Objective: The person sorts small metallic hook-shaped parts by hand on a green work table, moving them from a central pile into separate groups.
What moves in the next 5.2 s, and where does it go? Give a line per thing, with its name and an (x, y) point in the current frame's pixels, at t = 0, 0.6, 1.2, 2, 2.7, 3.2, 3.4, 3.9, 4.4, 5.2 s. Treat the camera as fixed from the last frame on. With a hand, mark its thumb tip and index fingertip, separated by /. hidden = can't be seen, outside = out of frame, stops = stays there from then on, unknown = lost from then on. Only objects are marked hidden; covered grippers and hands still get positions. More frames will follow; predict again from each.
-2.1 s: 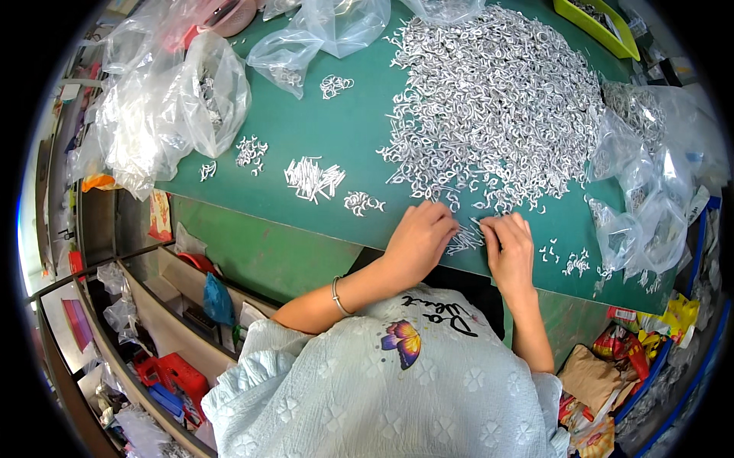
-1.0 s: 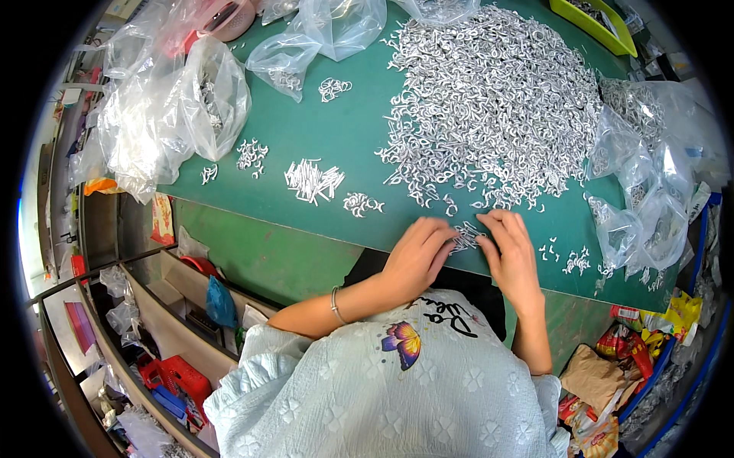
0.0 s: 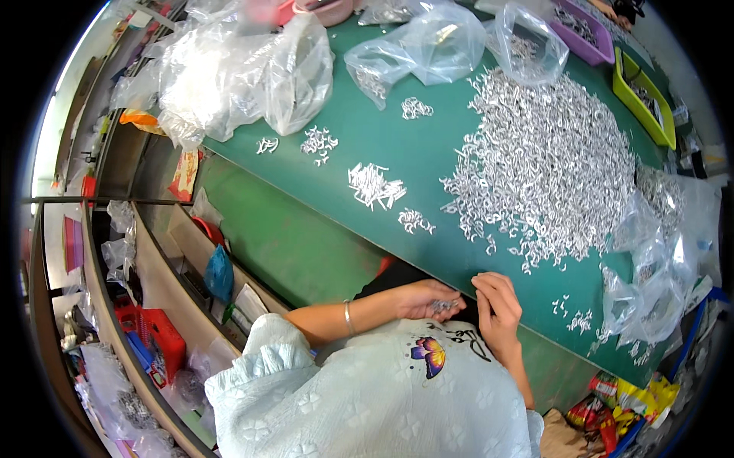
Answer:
bunch of thin metal pins: (440, 306) (489, 139) hidden hidden hidden hidden hidden hidden hidden hidden
left hand: (455, 295)/(461, 305) (496, 116)/(508, 119) (488, 166)/(497, 149) (488, 196)/(495, 177) (500, 201)/(500, 197) (510, 230)/(519, 213) (504, 230)/(514, 215) (488, 208)/(505, 177) (496, 201)/(504, 193) (498, 242)/(510, 241)
right hand: (477, 292)/(476, 282) (500, 274)/(501, 266) (495, 263)/(503, 245) (545, 229)/(549, 217) (529, 231)/(532, 217) (610, 244)/(611, 241) (654, 259)/(654, 260) (529, 242)/(545, 210) (549, 228)/(555, 228) (551, 233)/(556, 233)

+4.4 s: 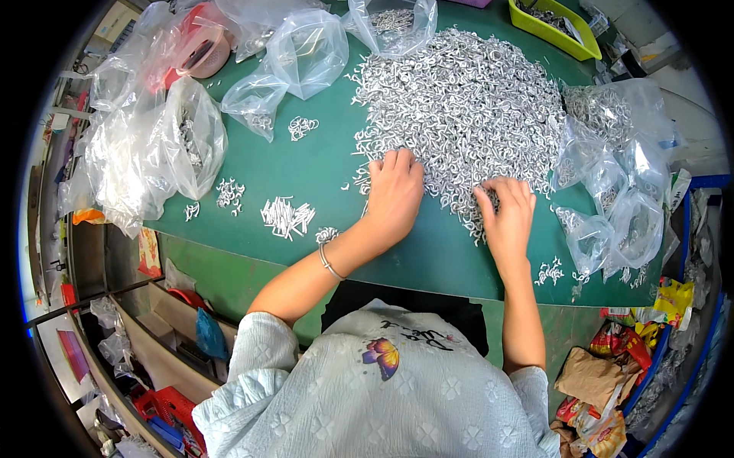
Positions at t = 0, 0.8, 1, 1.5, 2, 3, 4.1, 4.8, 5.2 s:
left hand: (415, 184)/(419, 174) (426, 226)/(437, 221) (434, 243)/(440, 234) (435, 258)/(443, 241) (444, 183)/(449, 176) (435, 266)/(440, 256) (437, 246)/(446, 222) (425, 171)/(440, 165) (432, 171)/(443, 148)
right hand: (478, 192)/(485, 190) (482, 196)/(487, 195) (479, 193)/(484, 189) (486, 205)/(487, 202) (462, 231)/(473, 234) (477, 225)/(481, 221) (470, 195)/(498, 167) (454, 193)/(456, 160) (484, 186)/(486, 164)

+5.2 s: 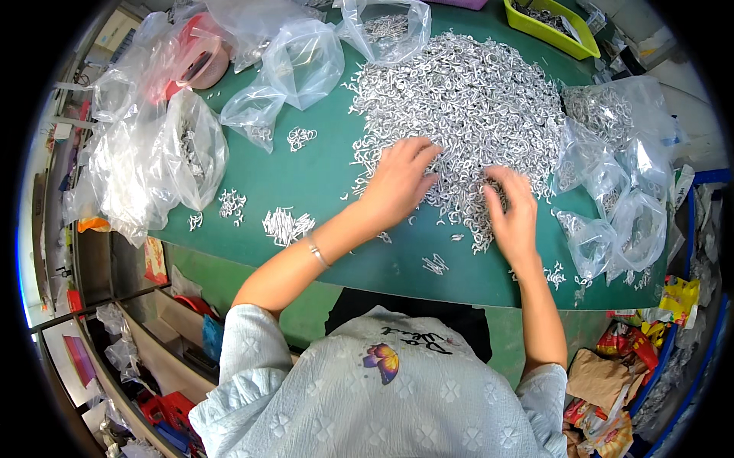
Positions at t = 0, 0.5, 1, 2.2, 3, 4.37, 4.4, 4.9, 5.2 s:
left hand: (432, 178)/(442, 155) (403, 185)/(417, 173) (407, 195)/(413, 184) (418, 232)/(428, 216) (407, 179)/(405, 161) (404, 179)/(407, 174) (403, 178)/(407, 173) (405, 189)/(407, 176) (402, 179)/(403, 172)
right hand: (484, 192)/(486, 170) (452, 238)/(447, 222) (463, 207)/(461, 190) (460, 227)/(461, 224) (427, 167)/(425, 161) (454, 204)/(455, 187) (451, 194)/(452, 175) (454, 192)/(456, 177) (454, 180)/(454, 166)

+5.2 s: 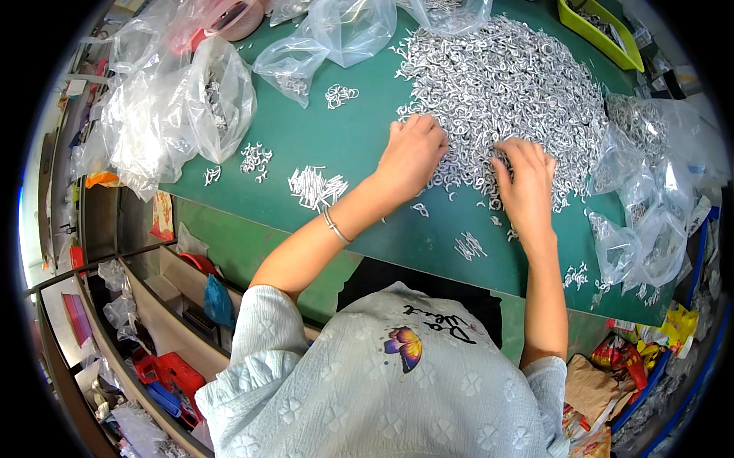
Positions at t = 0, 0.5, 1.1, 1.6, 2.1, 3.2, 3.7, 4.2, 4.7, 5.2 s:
left hand: (442, 153)/(445, 146) (444, 136)/(445, 133) (440, 154)/(444, 134) (428, 160)/(427, 140) (411, 191)/(408, 183) (408, 187)/(411, 180) (442, 241)/(447, 235) (461, 246)/(471, 234) (424, 177)/(428, 168) (393, 149)/(399, 135)
right hand: (496, 162)/(498, 147) (483, 156)/(485, 145) (495, 162)/(495, 161) (496, 198)/(496, 196) (443, 181)/(441, 161) (434, 162)/(435, 156) (452, 158)/(452, 154) (490, 236)/(493, 229) (452, 146)/(453, 129) (473, 153)/(478, 151)

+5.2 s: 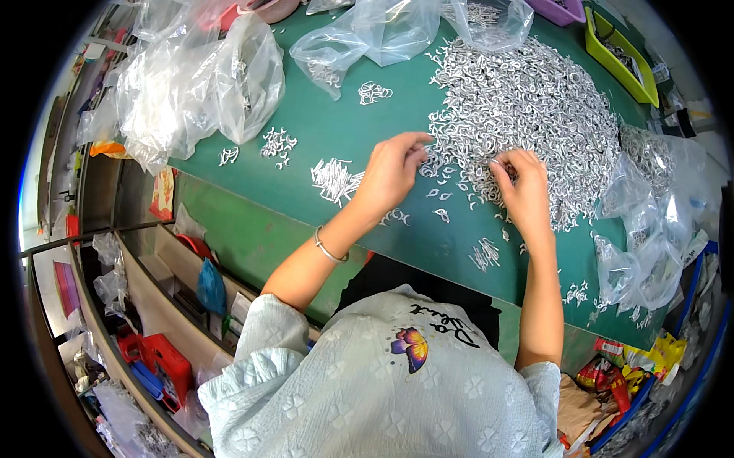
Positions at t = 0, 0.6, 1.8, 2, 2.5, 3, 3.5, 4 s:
left hand: (419, 153)/(426, 140) (493, 249)/(495, 244) (428, 171)/(425, 157) (425, 171)/(425, 162) (426, 162)/(426, 158) (430, 172)/(431, 159) (425, 164)/(424, 159) (425, 168)/(421, 155)
right hand: (495, 166)/(500, 164) (520, 223)/(517, 216) (466, 162)/(460, 144) (471, 165)/(469, 156) (508, 188)/(509, 181) (510, 193)/(514, 185) (501, 176)/(506, 167) (502, 174)/(507, 171)

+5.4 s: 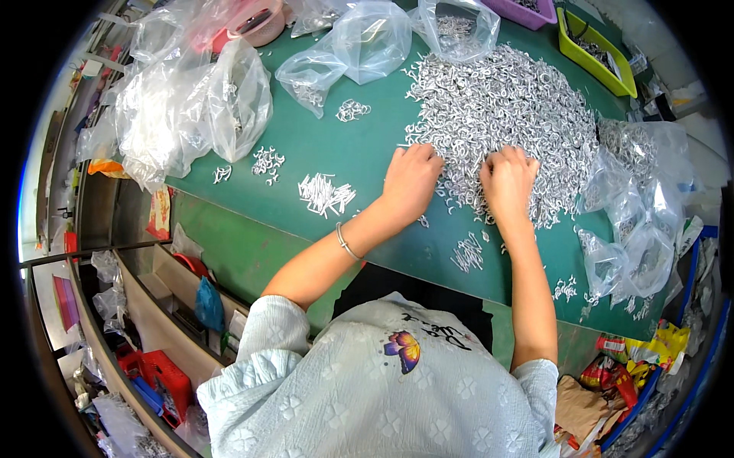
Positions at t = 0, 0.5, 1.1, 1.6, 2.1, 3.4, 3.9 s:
bunch of thin metal pins: (467, 253) (467, 253) (467, 253) (467, 253) (472, 253) hidden (495, 235)
single thin metal piece: hidden (512, 198) (628, 322) (636, 308) hidden hidden hidden
left hand: (436, 171)/(439, 168) (473, 223)/(481, 220) (462, 250)/(472, 243) (462, 251)/(472, 241) (466, 262)/(474, 252) (473, 272)/(482, 263) (490, 240)/(492, 229)
right hand: (489, 165)/(491, 166) (508, 203)/(511, 203) (624, 327)/(628, 325) (630, 314)/(636, 308) (483, 246)/(483, 236) (568, 210)/(568, 208) (503, 229)/(504, 220)

